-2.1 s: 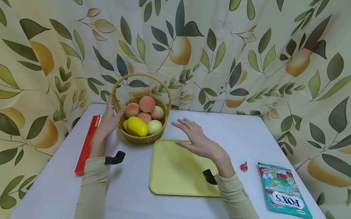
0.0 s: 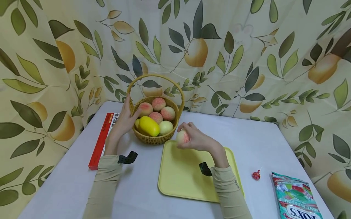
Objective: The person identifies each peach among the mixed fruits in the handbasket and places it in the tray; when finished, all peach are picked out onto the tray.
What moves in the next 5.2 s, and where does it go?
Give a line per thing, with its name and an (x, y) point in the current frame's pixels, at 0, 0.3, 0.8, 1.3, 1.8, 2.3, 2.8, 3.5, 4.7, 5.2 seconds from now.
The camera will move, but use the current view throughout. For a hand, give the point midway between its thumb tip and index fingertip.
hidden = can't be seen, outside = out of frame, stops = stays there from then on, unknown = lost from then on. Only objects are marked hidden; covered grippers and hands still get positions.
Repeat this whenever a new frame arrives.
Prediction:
pink and cream peach: (183, 137) (178, 146) (178, 149) stops
pink and cream peach: (168, 114) (168, 114) (168, 114) (168, 114) (168, 114) (168, 114) (168, 114) (167, 112) (205, 142) (201, 149)
right hand: (183, 140) (180, 148) (180, 151) (178, 150) (178, 146) (169, 128) (167, 112) (171, 115) (204, 143) (202, 153)

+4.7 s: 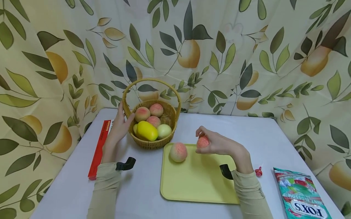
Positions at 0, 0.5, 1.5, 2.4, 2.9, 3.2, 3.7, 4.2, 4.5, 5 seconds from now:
pink and cream peach: (203, 143) (200, 150) (202, 151) stops
pink peach: (156, 110) (156, 110) (156, 110) (156, 110) (154, 110) (158, 113) (164, 114) (207, 127) (233, 130) (230, 141)
right hand: (203, 144) (201, 154) (203, 154) (180, 140) (157, 112) (161, 114) (167, 116) (207, 127) (230, 130) (230, 143)

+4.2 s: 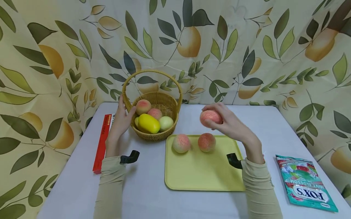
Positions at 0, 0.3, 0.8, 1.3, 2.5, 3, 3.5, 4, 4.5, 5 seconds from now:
pink peach: (211, 119) (237, 120) (233, 132) (229, 141) (230, 144) stops
pink and yellow peach: (143, 107) (143, 107) (143, 107) (143, 107) (143, 107) (143, 107) (141, 108) (154, 102) (183, 142) (178, 158)
right hand: (210, 119) (233, 121) (233, 133) (230, 140) (224, 135) (157, 114) (145, 106) (157, 104) (183, 142) (182, 161)

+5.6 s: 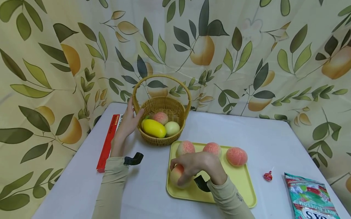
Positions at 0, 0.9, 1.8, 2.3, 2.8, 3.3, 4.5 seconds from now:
pink and cream peach: (160, 119) (160, 119) (160, 119) (159, 119) (177, 117) (214, 152) hidden
right hand: (183, 178) (183, 175) (167, 127) (162, 120) (179, 121) (214, 155) unknown

